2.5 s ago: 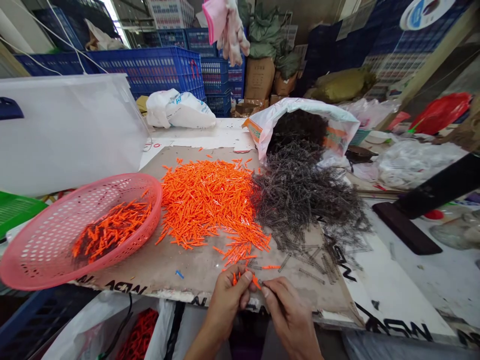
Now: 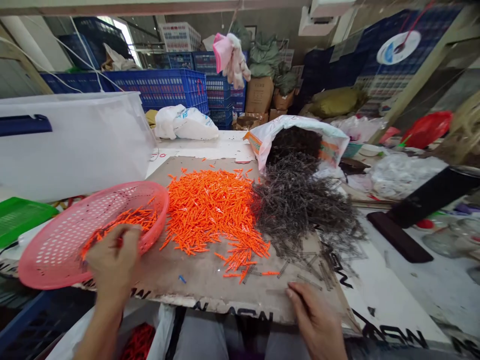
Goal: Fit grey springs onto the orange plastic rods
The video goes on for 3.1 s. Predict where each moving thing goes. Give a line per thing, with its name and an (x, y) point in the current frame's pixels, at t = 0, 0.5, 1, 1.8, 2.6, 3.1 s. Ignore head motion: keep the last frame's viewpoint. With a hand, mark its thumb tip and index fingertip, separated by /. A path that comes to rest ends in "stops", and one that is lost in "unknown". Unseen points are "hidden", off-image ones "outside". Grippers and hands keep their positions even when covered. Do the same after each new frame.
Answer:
orange plastic rod: (270, 274) (269, 269) (268, 284) (263, 279) stops
left hand: (139, 230)/(144, 234) (212, 244)/(211, 235) (269, 278)/(268, 284) (264, 276)/(260, 278) (267, 278)/(265, 279) (266, 278)/(265, 279)
right hand: (289, 296)/(286, 290) (273, 269)/(271, 274) (291, 274)/(284, 272) (272, 280)/(268, 284) (273, 284)/(271, 291) (275, 284)/(271, 289)

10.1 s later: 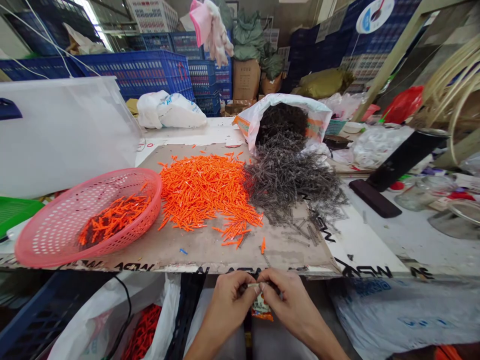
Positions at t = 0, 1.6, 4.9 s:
small snack packet: (261, 303) (261, 277) outside
left hand: (255, 286)/(258, 298) (252, 285)/(248, 287) unknown
right hand: (265, 286)/(261, 295) (277, 263)/(271, 266) outside

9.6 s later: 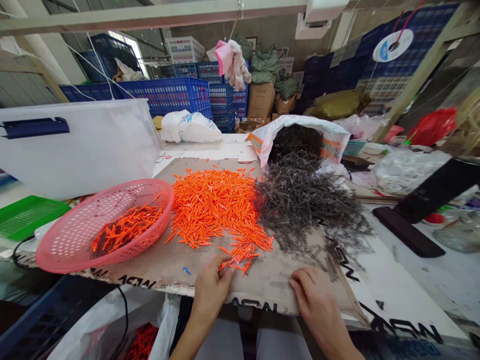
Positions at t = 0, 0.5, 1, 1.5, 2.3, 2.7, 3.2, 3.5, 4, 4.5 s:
orange plastic rod: (224, 264) (223, 273) (243, 289) (231, 285) (233, 298) (233, 296) (234, 295) (194, 276) hidden hidden
orange plastic rod: (236, 267) (241, 275) (264, 302) (256, 292) (258, 294) (258, 296) (257, 295) (213, 278) hidden hidden
left hand: (233, 267)/(235, 261) (235, 277)/(237, 284) (265, 296)/(258, 306) (259, 294)/(256, 291) (262, 299)/(260, 299) (262, 299)/(261, 307) (262, 299)/(259, 306) (211, 273)/(214, 274) (212, 252)/(212, 232) (247, 276)/(255, 266)
right hand: (294, 279)/(291, 279) (268, 282)/(265, 285) (269, 288)/(265, 287) (271, 298)/(267, 298) (269, 305)/(263, 309) (267, 304)/(260, 312) (264, 304)/(258, 315) (282, 297)/(280, 282) (302, 260)/(300, 260) (298, 261)/(290, 257)

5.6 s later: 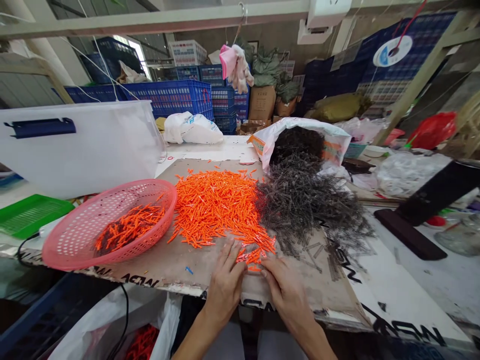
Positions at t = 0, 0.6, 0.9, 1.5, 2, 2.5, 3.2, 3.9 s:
orange plastic rod: hidden hidden (264, 267) (251, 284) (257, 283) (257, 285) (258, 286) (253, 289)
left hand: (242, 269)/(250, 268) (224, 282)/(229, 277) (243, 285)/(247, 276) (255, 275)/(256, 281) (260, 282)/(258, 286) (260, 283)/(259, 288) (261, 286)/(263, 295) (257, 291)/(257, 302)
right hand: (265, 272)/(258, 267) (268, 271)/(258, 263) (273, 279)/(265, 272) (283, 310)/(273, 302) (274, 291)/(264, 287) (269, 295)/(261, 294) (268, 299)/(261, 294) (260, 298)/(257, 313)

